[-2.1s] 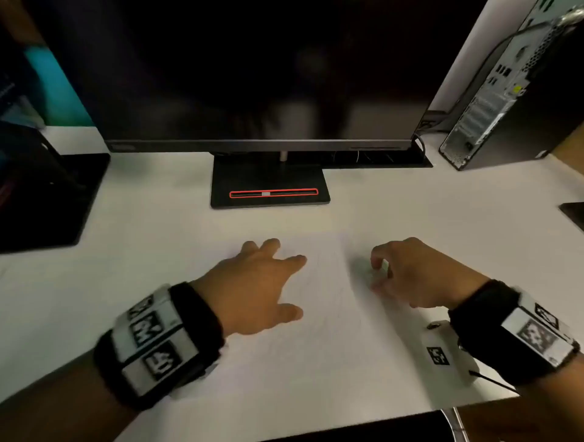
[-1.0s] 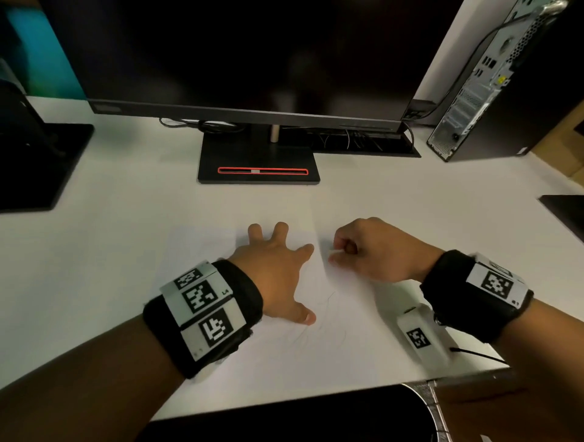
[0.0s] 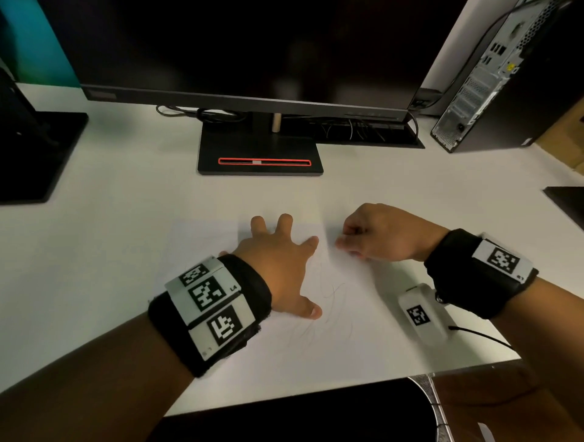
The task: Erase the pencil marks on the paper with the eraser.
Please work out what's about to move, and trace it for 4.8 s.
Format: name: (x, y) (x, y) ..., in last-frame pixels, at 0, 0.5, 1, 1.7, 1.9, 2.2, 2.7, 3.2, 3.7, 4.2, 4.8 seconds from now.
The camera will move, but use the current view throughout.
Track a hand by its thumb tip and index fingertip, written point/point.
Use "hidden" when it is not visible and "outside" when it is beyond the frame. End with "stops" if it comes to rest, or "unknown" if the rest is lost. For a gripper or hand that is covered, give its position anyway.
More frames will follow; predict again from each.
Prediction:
left hand: (316, 314)/(313, 240) (316, 312)/(312, 240) (316, 311)/(313, 239) (316, 312)/(314, 239) (315, 311)/(313, 239) (317, 311)/(313, 238) (321, 329)/(315, 238) (322, 332)/(321, 244) (323, 344)/(324, 250) stops
right hand: (336, 240)/(357, 252) (336, 239)/(357, 255) (332, 239)/(353, 255) (320, 245)/(347, 261) (319, 242)/(346, 258) (323, 251)/(351, 263) (329, 261)/(361, 269) (334, 258)/(366, 265) (328, 278)/(363, 281) (326, 287)/(362, 293) (326, 296)/(363, 301)

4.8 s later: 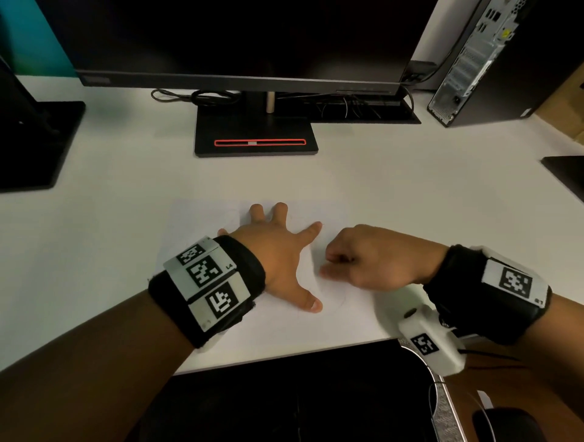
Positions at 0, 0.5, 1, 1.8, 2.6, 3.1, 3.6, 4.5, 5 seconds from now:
right hand: (321, 265)/(356, 268) (330, 253)/(362, 259) (335, 252)/(366, 258) (333, 267)/(367, 274) (337, 258)/(370, 267) (334, 284)/(370, 289) (336, 296)/(369, 301) (337, 299)/(370, 305) (330, 294)/(364, 302)

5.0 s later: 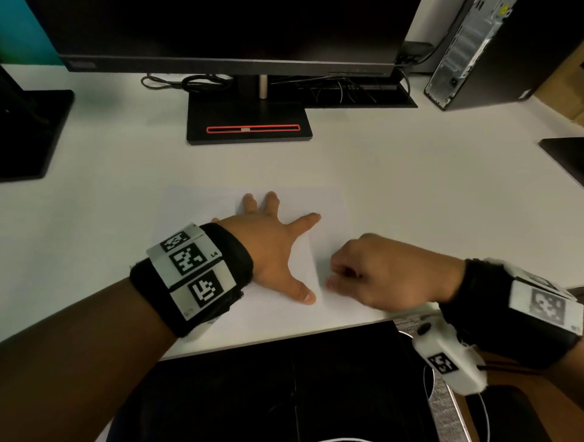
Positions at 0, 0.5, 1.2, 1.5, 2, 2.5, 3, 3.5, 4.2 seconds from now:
left hand: (313, 303)/(316, 214) (292, 321)/(314, 227) (292, 322)/(313, 228) (292, 322)/(313, 229) (291, 322)/(314, 228) (290, 323)/(313, 230) (291, 322)/(312, 227) (292, 321)/(313, 228) (292, 322)/(314, 222)
right hand: (325, 277)/(358, 285) (336, 269)/(367, 279) (316, 296)/(350, 305) (319, 292)/(351, 301) (324, 259)/(355, 270) (314, 271)/(347, 280) (311, 268)/(344, 276) (318, 251)/(349, 262) (307, 253)/(335, 265)

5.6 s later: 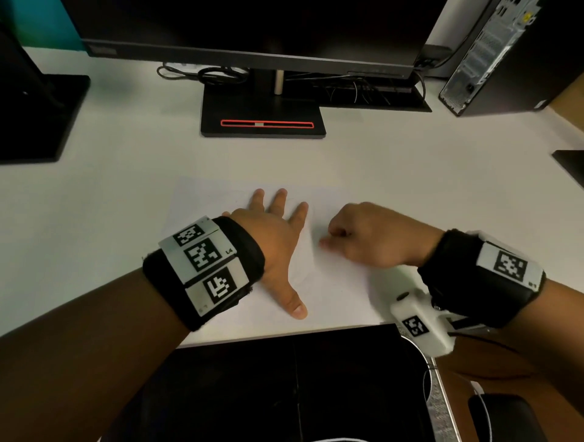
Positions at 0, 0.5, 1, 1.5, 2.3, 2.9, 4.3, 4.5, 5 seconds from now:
right hand: (322, 237)/(354, 247) (316, 241)/(349, 249) (325, 214)/(356, 222) (316, 229)/(350, 231) (318, 220)/(350, 226) (317, 211)/(348, 219) (303, 219)/(338, 225) (308, 204)/(339, 214) (316, 215)/(350, 221)

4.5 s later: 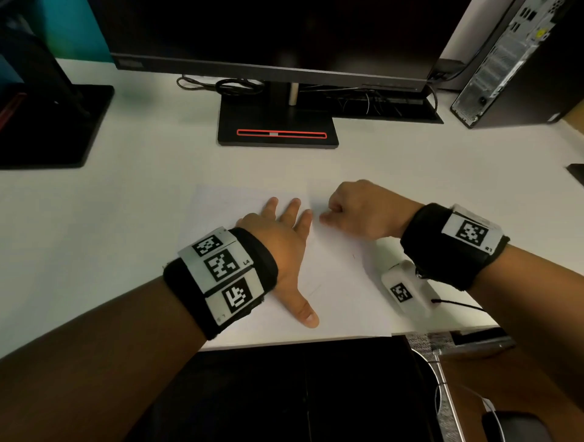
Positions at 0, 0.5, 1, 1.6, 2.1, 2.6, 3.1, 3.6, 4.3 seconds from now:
white paper sheet with pencil marks: (281, 262) (281, 262) (281, 262) (270, 250) (271, 254) stops
left hand: (311, 324)/(307, 211) (312, 323)/(308, 210) (312, 323)/(309, 211) (310, 320)/(319, 221) stops
right hand: (321, 213)/(351, 223) (329, 223)/(363, 230) (328, 274)/(364, 281) (327, 287)/(359, 298) (322, 290)/(356, 301) (328, 267)/(359, 279) (318, 271)/(350, 282) (306, 288)/(341, 295) (312, 257)/(343, 269)

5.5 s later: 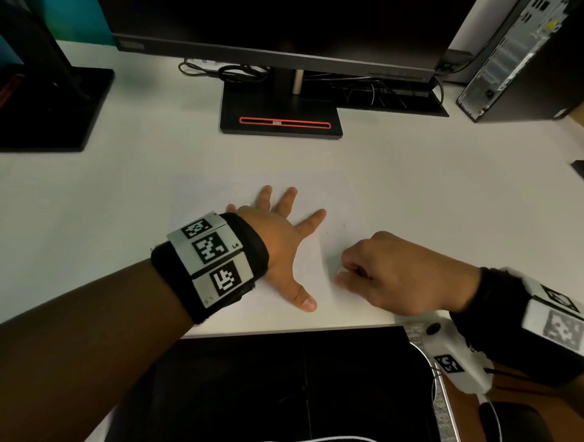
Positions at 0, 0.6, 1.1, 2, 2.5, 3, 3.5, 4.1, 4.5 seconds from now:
small white eraser: (341, 272) (332, 279) (342, 246) (333, 239) (342, 208) (357, 192) hidden hidden hidden
white paper sheet with pencil marks: (270, 240) (270, 240) (270, 240) (270, 240) (288, 266) stops
left hand: (310, 310)/(320, 211) (278, 299)/(296, 194) (271, 309)/(291, 196) (271, 319)/(285, 200) (277, 330)/(291, 206) (278, 330)/(288, 208) (302, 320)/(305, 223) stops
right hand: (334, 273)/(369, 283) (327, 271)/(328, 286) (342, 236)/(327, 248) (330, 230)/(305, 255) (341, 200)/(322, 214) (356, 185)/(338, 200) (346, 222)/(371, 227) (342, 225)/(372, 227) (336, 217)/(367, 216)

